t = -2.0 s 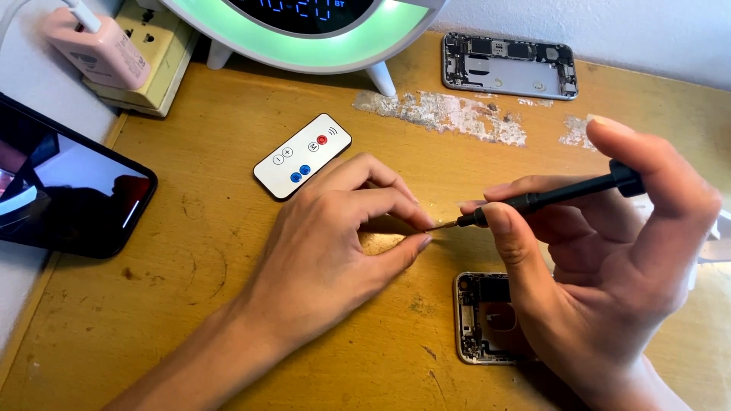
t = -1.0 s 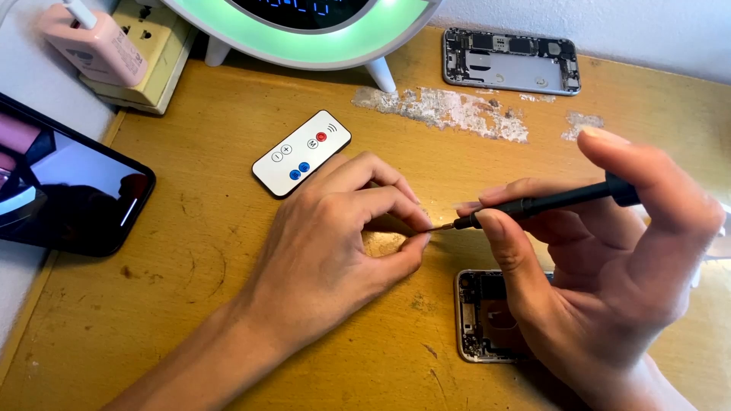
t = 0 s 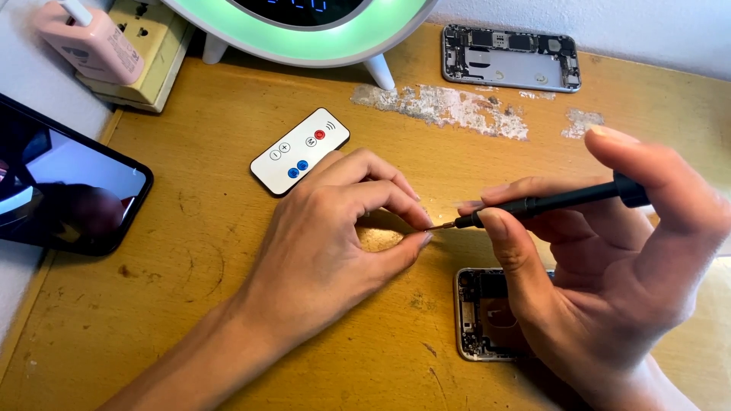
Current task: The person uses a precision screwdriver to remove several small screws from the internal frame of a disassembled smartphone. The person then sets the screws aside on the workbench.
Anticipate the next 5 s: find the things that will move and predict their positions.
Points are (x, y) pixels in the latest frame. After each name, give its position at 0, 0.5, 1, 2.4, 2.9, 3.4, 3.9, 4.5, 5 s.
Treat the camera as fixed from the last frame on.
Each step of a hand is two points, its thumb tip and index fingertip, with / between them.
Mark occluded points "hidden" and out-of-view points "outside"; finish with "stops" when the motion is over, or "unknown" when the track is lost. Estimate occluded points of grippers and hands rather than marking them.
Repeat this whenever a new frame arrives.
black precision screwdriver: (541, 203) (618, 283) (584, 301) (538, 296) (536, 310) (510, 309) (565, 291) (553, 241) (556, 251)
left hand: (425, 236)/(423, 225) (427, 266)/(460, 258) (409, 274)/(475, 277) (404, 283)/(475, 284) (412, 281)/(465, 290) (410, 283)/(475, 288) (409, 282)/(483, 272) (411, 230)/(431, 209) (440, 245)/(434, 229)
right hand: (491, 209)/(608, 152) (568, 280)/(613, 243) (519, 291)/(653, 254) (482, 300)/(559, 257) (475, 304)/(548, 286) (482, 312)/(536, 283) (502, 295)/(609, 239) (499, 253)/(606, 252) (507, 264)/(625, 263)

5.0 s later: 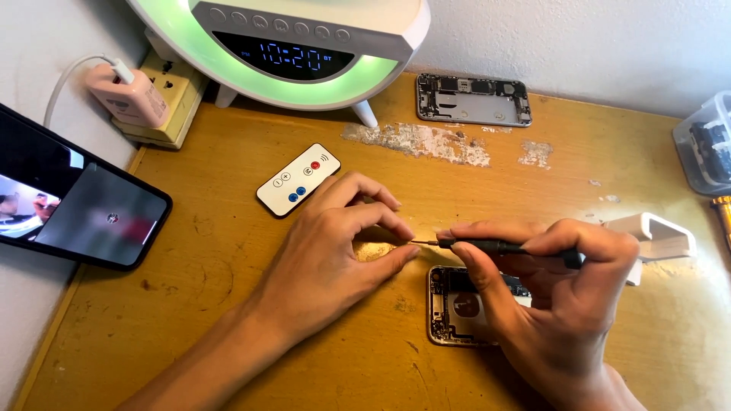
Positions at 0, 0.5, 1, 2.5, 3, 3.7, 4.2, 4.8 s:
black precision screwdriver: (498, 248) (500, 249) (510, 250) (515, 274) (517, 275) (473, 282) (502, 264) (483, 236)
left hand: (415, 250)/(409, 237) (411, 250)/(411, 241) (417, 258)/(419, 236) (398, 276)/(440, 275) (399, 276)/(441, 275) (443, 325)/(438, 276) (440, 322)/(440, 263) (391, 243)/(405, 209)
right hand: (466, 262)/(542, 252) (469, 260)/(545, 250) (472, 257)/(553, 242) (473, 271)/(538, 234) (474, 270)/(542, 232) (450, 284)/(484, 253) (464, 273)/(510, 214) (461, 245)/(515, 254)

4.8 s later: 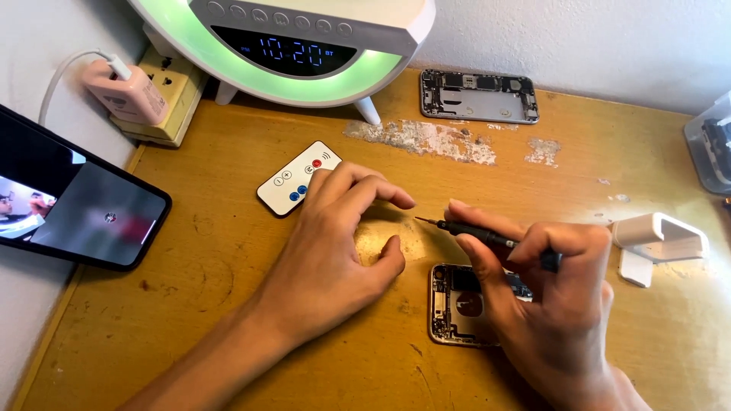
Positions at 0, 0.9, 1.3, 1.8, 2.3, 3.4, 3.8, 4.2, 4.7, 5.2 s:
black precision screwdriver: (489, 237) (497, 249) (498, 251) (498, 255) (495, 257) (552, 258) (541, 269) (536, 268) (527, 266) (504, 260)
left hand: (393, 243)/(409, 209) (411, 236)/(410, 226) (407, 238)/(408, 232) (409, 242)/(405, 234) (408, 244)/(407, 234) (438, 298)/(436, 240) (440, 319)/(439, 253) (441, 319)/(437, 255) (441, 318)/(436, 259) (442, 316)/(440, 273)
right hand: (466, 246)/(523, 256) (473, 260)/(540, 272) (475, 259)/(539, 275) (472, 259)/(539, 277) (465, 267)/(536, 281) (509, 248)/(617, 215) (503, 261)/(579, 227) (500, 259)/(571, 227) (496, 259)/(554, 226) (477, 263)/(504, 213)

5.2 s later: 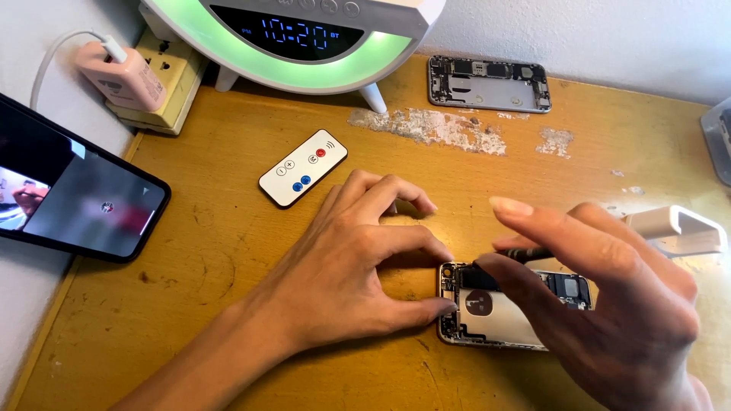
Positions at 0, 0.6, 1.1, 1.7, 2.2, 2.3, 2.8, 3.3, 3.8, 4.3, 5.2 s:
black precision screwdriver: (520, 256) (522, 252) (526, 245) (526, 244) (545, 218) (549, 219) (560, 218) (550, 215) (553, 237) (549, 244) (544, 250)
opened smartphone frame with logo cutout: (512, 307) (512, 307) (512, 307) (512, 307) (508, 305) (507, 308) (498, 309) (472, 309) stops
left hand: (452, 313)/(450, 268) (449, 314)/(449, 268) (450, 315)/(450, 268) (451, 315)/(447, 264) (444, 310)/(433, 259) (441, 311)/(432, 260) (431, 310)/(431, 259) (410, 305)/(426, 252) (442, 263)/(434, 237) (437, 255)/(433, 248) (436, 261)/(430, 252)
right hand: (490, 258)/(521, 206) (539, 228)/(534, 191) (542, 228)/(534, 167) (482, 248)/(531, 181) (502, 227)/(583, 208) (505, 225)/(587, 208) (511, 222)/(602, 209) (506, 219)/(590, 206) (517, 235)/(608, 229) (506, 240)/(602, 237) (498, 246)/(590, 245)

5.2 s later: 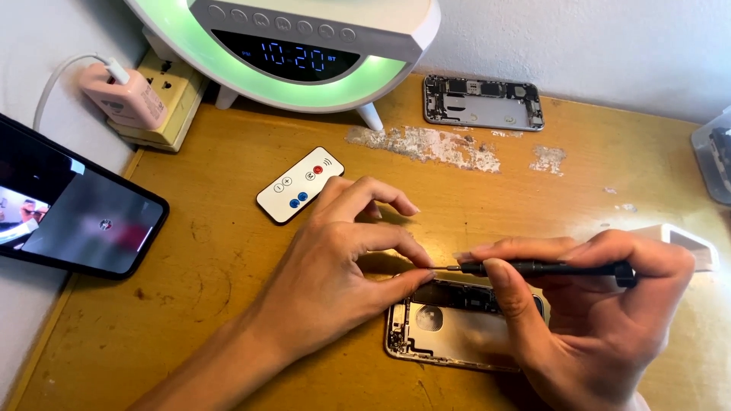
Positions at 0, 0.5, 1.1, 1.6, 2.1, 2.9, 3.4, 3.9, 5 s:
black precision screwdriver: (537, 268) (539, 270) (606, 276) (605, 277) (593, 277) (599, 262) (566, 229) (562, 245) (540, 273)
left hand: (432, 278)/(426, 269) (437, 285)/(430, 262) (438, 312)/(430, 278) (433, 304)/(425, 279) (434, 305)/(425, 279) (433, 304)/(423, 279) (432, 304)/(424, 279) (436, 290)/(435, 254) (434, 281)/(428, 276)
right hand: (492, 264)/(582, 265) (497, 263)/(589, 262) (539, 268)/(632, 218) (540, 271)/(619, 229) (538, 272)/(602, 232) (550, 256)/(611, 206) (532, 232)/(613, 229) (530, 245)/(613, 245) (509, 266)/(595, 273)

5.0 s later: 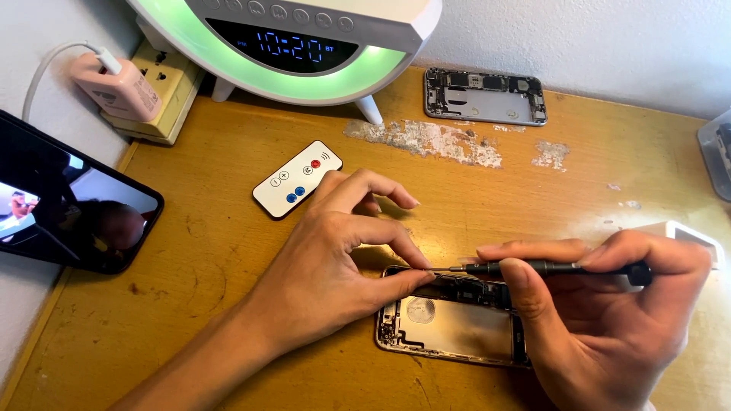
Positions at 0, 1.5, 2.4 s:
black precision screwdriver: (541, 268) (610, 292) (570, 293)
left hand: (433, 277)/(427, 271) (433, 306)/(431, 271) (433, 304)/(426, 274)
right hand: (510, 262)/(599, 268) (554, 266)/(626, 249) (570, 263)/(571, 245)

